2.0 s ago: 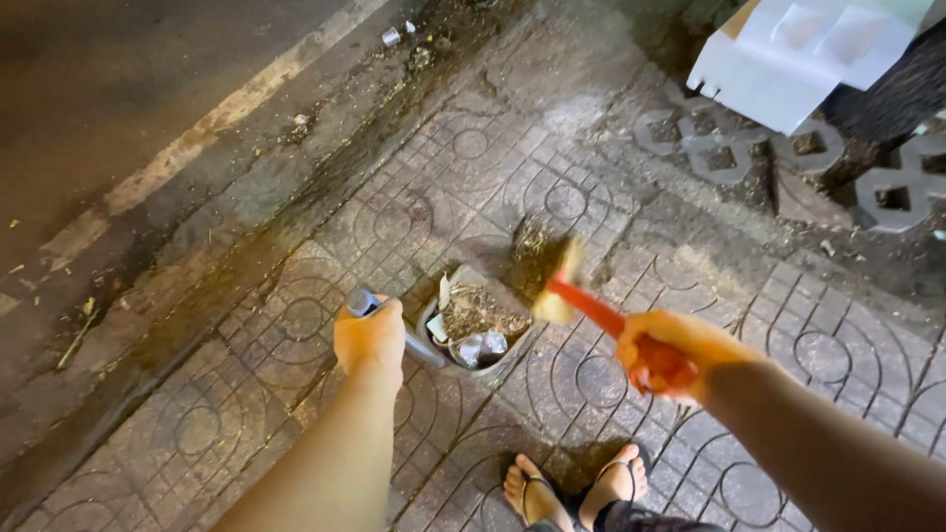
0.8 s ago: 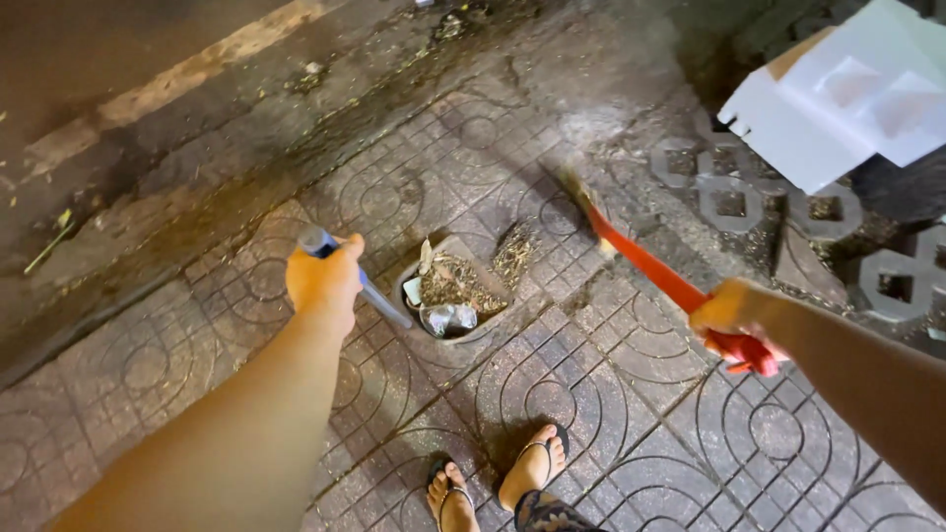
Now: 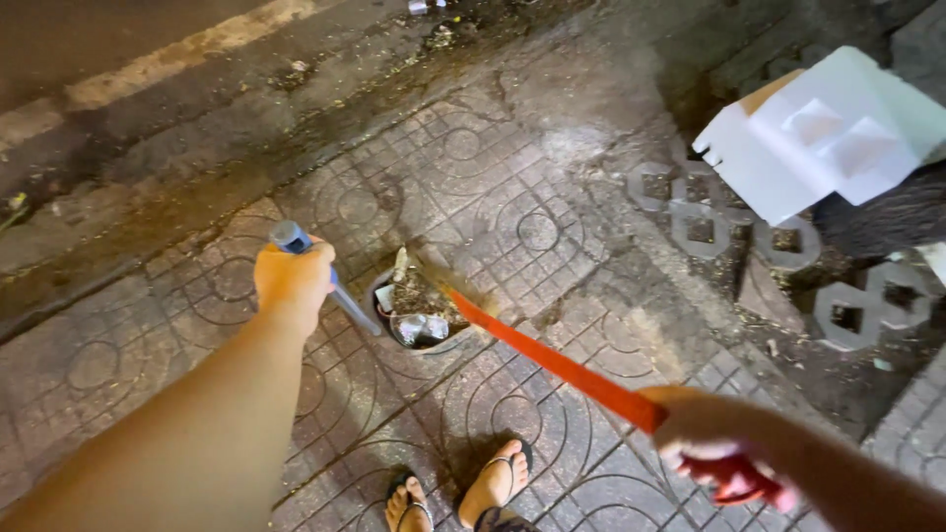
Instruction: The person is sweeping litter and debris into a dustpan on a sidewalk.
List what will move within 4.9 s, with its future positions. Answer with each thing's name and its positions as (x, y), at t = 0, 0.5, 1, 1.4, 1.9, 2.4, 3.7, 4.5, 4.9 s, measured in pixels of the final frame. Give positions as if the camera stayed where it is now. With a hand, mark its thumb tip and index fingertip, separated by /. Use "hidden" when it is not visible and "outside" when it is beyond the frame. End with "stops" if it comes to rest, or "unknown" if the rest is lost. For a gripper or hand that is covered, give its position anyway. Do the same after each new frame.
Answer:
red-handled broom: (554, 362) (569, 322) (566, 339) (534, 337) (483, 408) (490, 319) (474, 389) (406, 428) (423, 383)
gray dustpan with long blue handle: (418, 307) (414, 313) (403, 314) (323, 368) (295, 380) (313, 367) (311, 363) (217, 432) (221, 427)
left hand: (331, 248)/(326, 246) (349, 270)/(340, 265) (305, 258)/(289, 263) (210, 301)/(197, 315) (216, 285)/(203, 294) (235, 300)/(224, 312) (234, 288)/(220, 292) (94, 338)/(73, 355) (112, 346)/(94, 360)
right hand: (680, 413)/(670, 388) (619, 444)/(603, 397) (691, 441)/(669, 399) (589, 415)/(589, 402) (624, 520)/(585, 443) (549, 395)/(550, 370) (575, 499)/(561, 446) (572, 477)/(566, 445) (516, 493)/(517, 430)

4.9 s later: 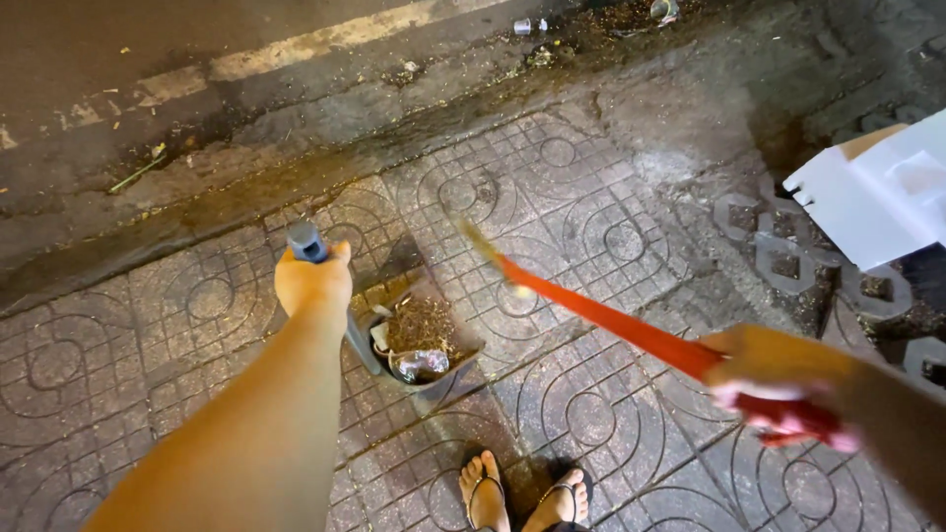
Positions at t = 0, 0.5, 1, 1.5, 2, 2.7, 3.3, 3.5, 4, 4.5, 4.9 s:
red-handled broom: (609, 319) (579, 346) (578, 287) (584, 307) (597, 373) (620, 429) (516, 496) (510, 438) (479, 479) (477, 488) (493, 401)
gray dustpan with long blue handle: (414, 335) (414, 331) (413, 334) (414, 335) (420, 350) (371, 419) (341, 427) (331, 430) (315, 446) (314, 438) (314, 430)
left hand: (347, 248)/(330, 258) (336, 259)/(323, 271) (328, 270)/(310, 280) (338, 268)/(323, 276) (338, 292)/(323, 300) (222, 370)/(199, 381) (187, 385)/(168, 392) (188, 387)/(168, 391) (158, 396)/(144, 408) (165, 407)/(157, 419) (178, 404)/(161, 413)
right hand: (717, 412)/(695, 371) (716, 427)/(682, 380) (657, 355)/(639, 326) (677, 390)/(659, 359) (724, 461)/(680, 425) (674, 505)/(687, 509) outside outside/(579, 510) outside/(582, 528) outside (566, 514)/(567, 460)

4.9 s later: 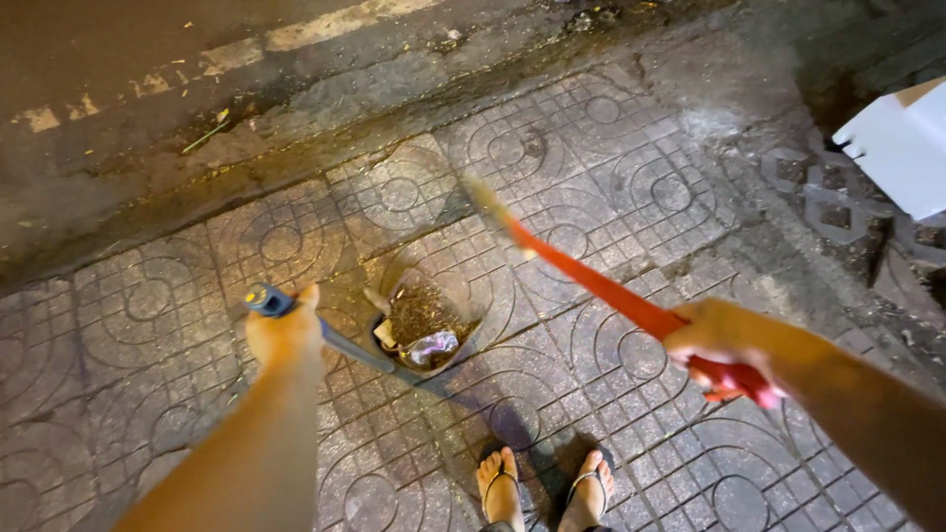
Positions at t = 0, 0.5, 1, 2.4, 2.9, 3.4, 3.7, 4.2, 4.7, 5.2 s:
red-handled broom: (594, 282) (574, 336) (620, 303) (607, 291) (559, 349) (598, 320) (535, 343) (574, 337) (793, 312) outside
gray dustpan with long blue handle: (421, 322) (418, 322) (401, 334) (409, 335) (415, 312) (415, 314) (410, 321) (430, 330) (584, 297) (878, 311)
left hand: (313, 289)/(297, 297) (323, 295)/(307, 301) (299, 282)/(296, 310) (263, 321)/(261, 323) (274, 270)/(279, 260) (278, 254)/(283, 248) (278, 257)/(283, 252) (291, 308)/(292, 279) (454, 205)/(442, 215) (776, 188)/(751, 191)
right hand: (672, 363)/(662, 334) (688, 399)/(657, 372) (667, 354)/(674, 352) (694, 363)/(694, 360) (632, 429)/(639, 426) (640, 398)/(629, 388) (645, 415)/(621, 383) (650, 403)/(630, 381) (864, 405)/(863, 417) outside

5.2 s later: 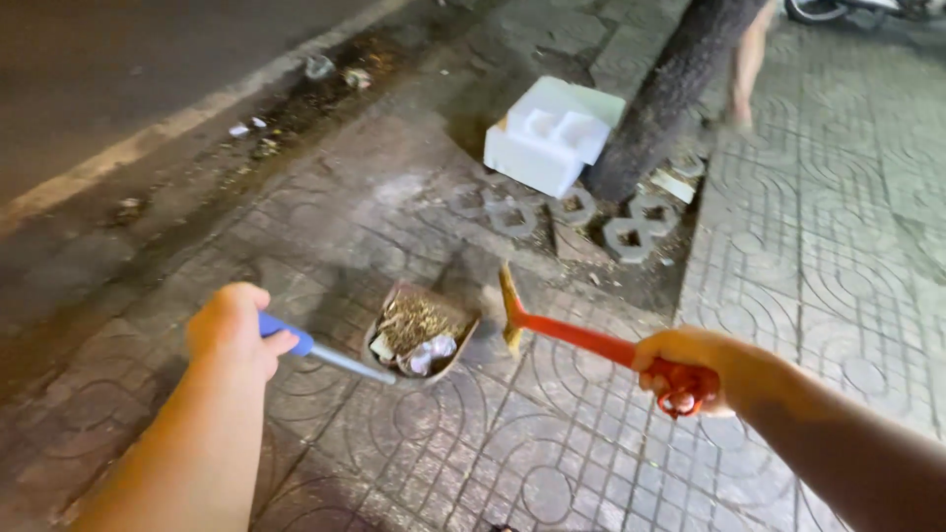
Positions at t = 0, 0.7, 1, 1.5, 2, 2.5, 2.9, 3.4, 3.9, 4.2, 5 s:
red-handled broom: (573, 335) (721, 277) (743, 264) (774, 260) (759, 255) (733, 217) (725, 237) (759, 226) (736, 258) (755, 243) (686, 254)
gray dustpan with long blue handle: (417, 334) (578, 264) (605, 247) (636, 259) (645, 253) (630, 261) (599, 272) (602, 265) (619, 264) (638, 266) (570, 317)
left hand: (261, 295)/(260, 300) (503, 202)/(489, 214) (554, 211)/(553, 223) (574, 212)/(563, 227) (581, 209)/(569, 224) (550, 231)/(539, 239) (513, 231)/(493, 232) (549, 203)/(531, 210) (549, 194)/(532, 212) (560, 220)/(549, 245) (571, 331)/(573, 338)
right hand: (640, 360)/(643, 366) (782, 324)/(787, 331) (794, 308)/(799, 315) (891, 283)/(853, 281) (855, 276)/(819, 275) (812, 243)/(790, 246) (793, 268)/(779, 267) (866, 243)/(819, 241) (834, 280)/(797, 279) (861, 260)/(811, 256) (789, 268)/(743, 260)

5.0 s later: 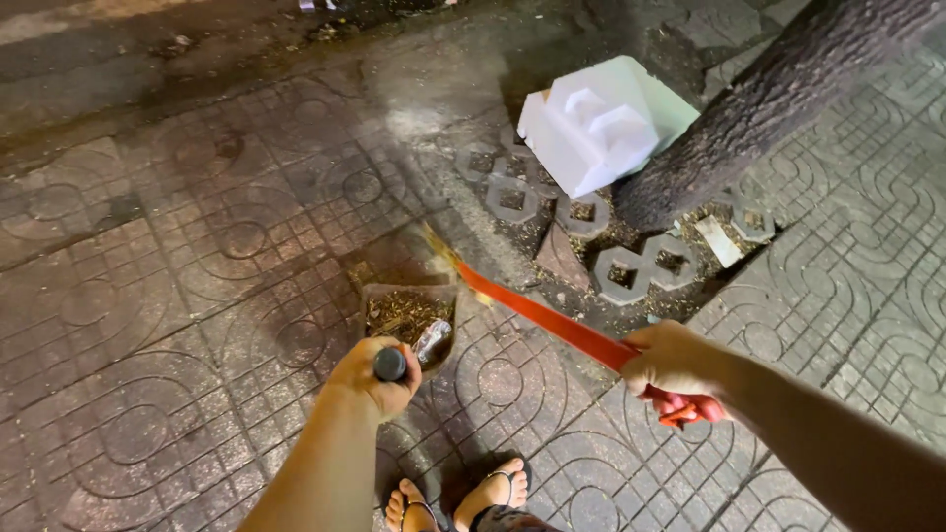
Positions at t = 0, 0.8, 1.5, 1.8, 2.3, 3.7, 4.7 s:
red-handled broom: (544, 316) (371, 318) (209, 454) outside outside hidden hidden
gray dustpan with long blue handle: (408, 324) (258, 378) outside outside outside hidden hidden
left hand: (396, 338)/(401, 346) (280, 398)/(288, 403) outside outside outside outside unknown
right hand: (637, 394)/(612, 357) (457, 341)/(467, 336) (314, 386)/(313, 388) (163, 505)/(179, 501) outside unknown

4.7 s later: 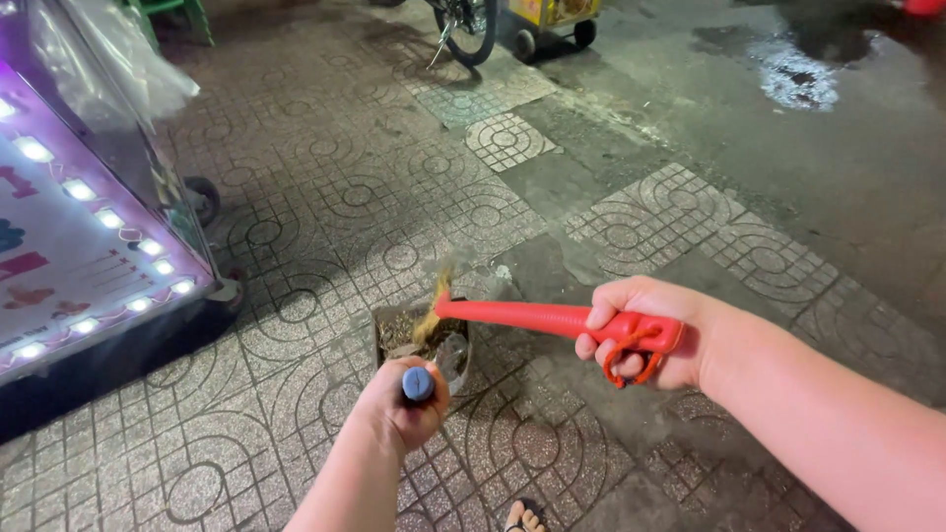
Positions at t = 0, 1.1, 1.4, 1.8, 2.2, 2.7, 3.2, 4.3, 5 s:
red-handled broom: (520, 315) (460, 72) (440, 35) outside outside outside outside outside outside
gray dustpan with long blue handle: (420, 341) (386, 152) (369, 111) (342, 61) (306, 42) (268, 12) outside (117, 9) (108, 37)
left hand: (426, 361)/(437, 378) (391, 158)/(394, 165) (374, 118)/(376, 122) (341, 68)/(343, 71) (307, 46)/(308, 49) (266, 13)/(270, 20) outside/(243, 1) (123, 14)/(126, 15) (110, 37)/(117, 39)
right hand: (597, 316)/(586, 329) (500, 59)/(492, 92) (472, 25)/(467, 50) outside outside outside outside outside outside

